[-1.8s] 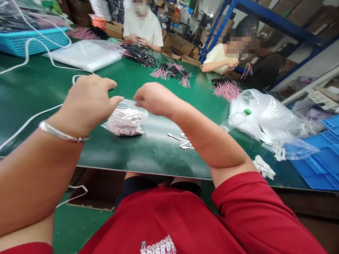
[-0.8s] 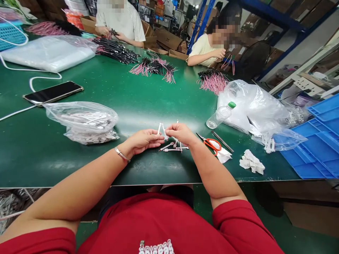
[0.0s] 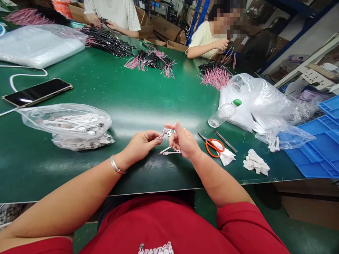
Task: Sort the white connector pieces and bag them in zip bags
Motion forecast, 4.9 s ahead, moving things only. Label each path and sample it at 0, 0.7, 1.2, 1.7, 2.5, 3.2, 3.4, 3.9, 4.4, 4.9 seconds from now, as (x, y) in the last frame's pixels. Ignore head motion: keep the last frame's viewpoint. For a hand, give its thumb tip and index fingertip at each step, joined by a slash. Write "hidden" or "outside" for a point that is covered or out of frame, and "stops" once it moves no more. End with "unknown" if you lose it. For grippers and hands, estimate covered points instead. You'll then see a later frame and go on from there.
small bunch of white connectors: (162, 135) (167, 137) (113, 98) hidden hidden hidden hidden hidden hidden hidden
bundle of white connectors: hidden hidden hidden hidden (164, 144) (163, 147) (162, 142) (164, 151) (155, 138) (155, 136)
white connector piece: hidden hidden hidden hidden hidden hidden hidden hidden (174, 135) (162, 141)
right hand: (175, 122)/(162, 130) (171, 129)/(157, 137) (118, 109)/(120, 113) (109, 113)/(114, 113) (174, 153)/(174, 157) (162, 149)/(164, 151) (164, 145)/(165, 147) (169, 152)/(160, 149) (178, 135)/(179, 137) (169, 143)/(171, 144)

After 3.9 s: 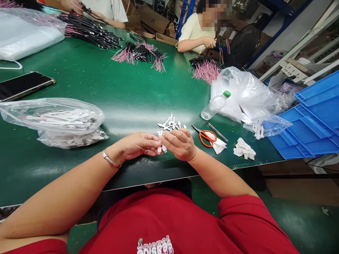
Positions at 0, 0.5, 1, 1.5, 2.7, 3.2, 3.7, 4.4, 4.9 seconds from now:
bundle of white connectors: (161, 143) (151, 131) (151, 129) (152, 131) (149, 132) (149, 134) (145, 130) (150, 132) (153, 138)
white connector piece: hidden (169, 128) (158, 134) hidden hidden hidden hidden hidden hidden
white connector piece: hidden hidden hidden hidden (159, 135) (158, 130) (157, 126) (162, 127) (160, 129)
left hand: (163, 145)/(161, 146) (154, 134)/(156, 129) (155, 127)/(157, 126) (156, 132)/(161, 131) (156, 135)/(157, 134) (155, 134)/(159, 136) (154, 128)/(155, 132) (161, 136)/(158, 139) (164, 137)/(162, 141)
right hand: (165, 144)/(156, 142) (173, 128)/(174, 130) (165, 136)/(167, 136) (168, 121)/(166, 122) (163, 133)/(162, 133) (159, 123)/(161, 132) (159, 127)/(163, 131) (163, 126)/(162, 119) (161, 130)/(162, 130)

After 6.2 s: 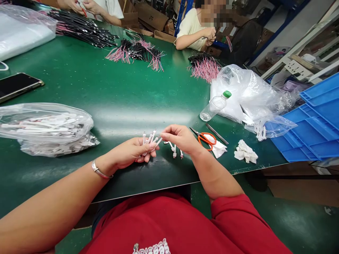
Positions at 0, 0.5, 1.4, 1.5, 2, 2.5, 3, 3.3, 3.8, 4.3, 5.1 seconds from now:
bundle of white connectors: (148, 142) (142, 138) (147, 143) (148, 141) (140, 136) (148, 138) (146, 141) (145, 142) (144, 137) (148, 142) (143, 137)
white connector piece: hidden (170, 140) (156, 141) (155, 141) hidden hidden hidden hidden hidden hidden hidden
white connector piece: hidden (172, 147) (172, 147) (172, 147) (160, 140) (161, 133) (157, 133) (151, 133) hidden hidden hidden
white connector piece: hidden (175, 153) (175, 153) (175, 153) (175, 153) (175, 153) (175, 153) (175, 153) (157, 142) (160, 141) (151, 130)
white connector piece: hidden hidden hidden hidden hidden hidden (165, 152) (165, 152) (165, 152) (165, 152) (165, 131)
left hand: (159, 144)/(157, 150) (149, 139)/(152, 136) (159, 140)/(158, 146) (160, 143)/(157, 148) (155, 139)/(149, 139) (159, 141)/(157, 144) (157, 142)/(159, 143) (151, 144)/(154, 142) (156, 140)/(153, 144) (159, 141)/(161, 149) (155, 136)/(153, 141)
right hand: (160, 135)/(162, 137) (171, 140)/(171, 138) (159, 134)/(165, 137) (158, 134)/(165, 139) (155, 134)/(161, 137) (162, 126)/(166, 130) (166, 132)/(169, 129) (177, 149)/(174, 146) (161, 140)/(165, 141) (163, 135)/(169, 136) (162, 131)/(167, 132)

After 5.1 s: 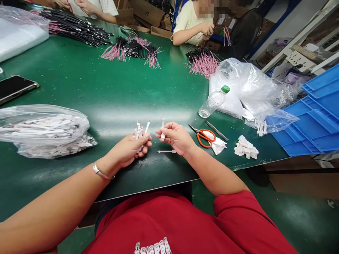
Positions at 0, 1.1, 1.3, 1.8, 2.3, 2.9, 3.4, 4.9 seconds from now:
bundle of white connectors: (140, 136) (143, 141) (141, 139) (143, 139) (145, 141) (142, 134) (142, 135) (146, 137)
white connector piece: (163, 129) (154, 131) (150, 129) (153, 131) (153, 133) hidden hidden hidden
white connector piece: (167, 152) (164, 157) (165, 136) (161, 134) (156, 133) hidden hidden hidden
white connector piece: hidden (177, 127) (177, 127) (177, 127) (177, 127) (155, 140) (156, 136) hidden
white connector piece: hidden (183, 129) (183, 129) (183, 129) (183, 129) (157, 142) (159, 143) (158, 137)
left hand: (152, 135)/(151, 140) (154, 141)/(158, 139) (151, 136)/(156, 136) (158, 141)/(157, 144) (158, 144)/(157, 145) (154, 139)/(150, 141) (156, 136)/(150, 141) (158, 141)/(155, 148)
right hand: (159, 129)/(165, 131) (165, 156)/(169, 155) (162, 137)/(168, 140) (161, 132)/(164, 132) (176, 122)/(180, 126) (156, 139)/(157, 141) (161, 135)/(162, 134) (156, 139)/(160, 133)

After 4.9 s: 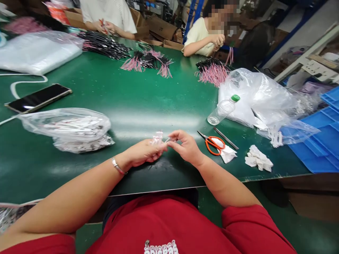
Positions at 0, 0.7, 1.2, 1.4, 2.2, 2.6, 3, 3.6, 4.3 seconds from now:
clear zip bag of white connectors: (73, 130) (73, 132) (80, 134) (81, 130) (77, 129) (68, 130) (62, 132) (73, 126) (76, 125)
bundle of white connectors: (157, 140) (65, 95) hidden hidden hidden hidden hidden hidden hidden
left hand: (168, 144)/(164, 151) (27, 129)/(34, 116) (23, 116)/(45, 122) (17, 113)/(37, 120) (14, 112)/(31, 112) outside/(19, 110) outside outside outside
right hand: (166, 142)/(169, 137) (59, 106)/(74, 115) (69, 126)/(69, 127) (74, 122)/(75, 123) (97, 121)/(82, 119) (109, 128)/(100, 128) (99, 126)/(92, 118) (87, 109)/(100, 107) (106, 92)/(108, 93)

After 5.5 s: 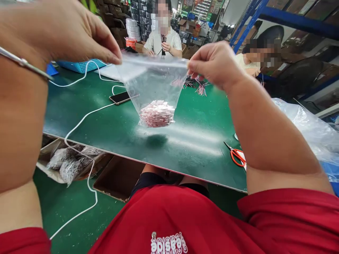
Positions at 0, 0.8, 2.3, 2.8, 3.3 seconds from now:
clear zip bag of white connectors: (156, 97) (158, 114) (146, 128) (134, 150) (161, 198)
right hand: (187, 72)/(187, 76) (182, 92)/(184, 91) (177, 103)/(180, 108) (189, 125)/(188, 128) (171, 191)/(173, 197)

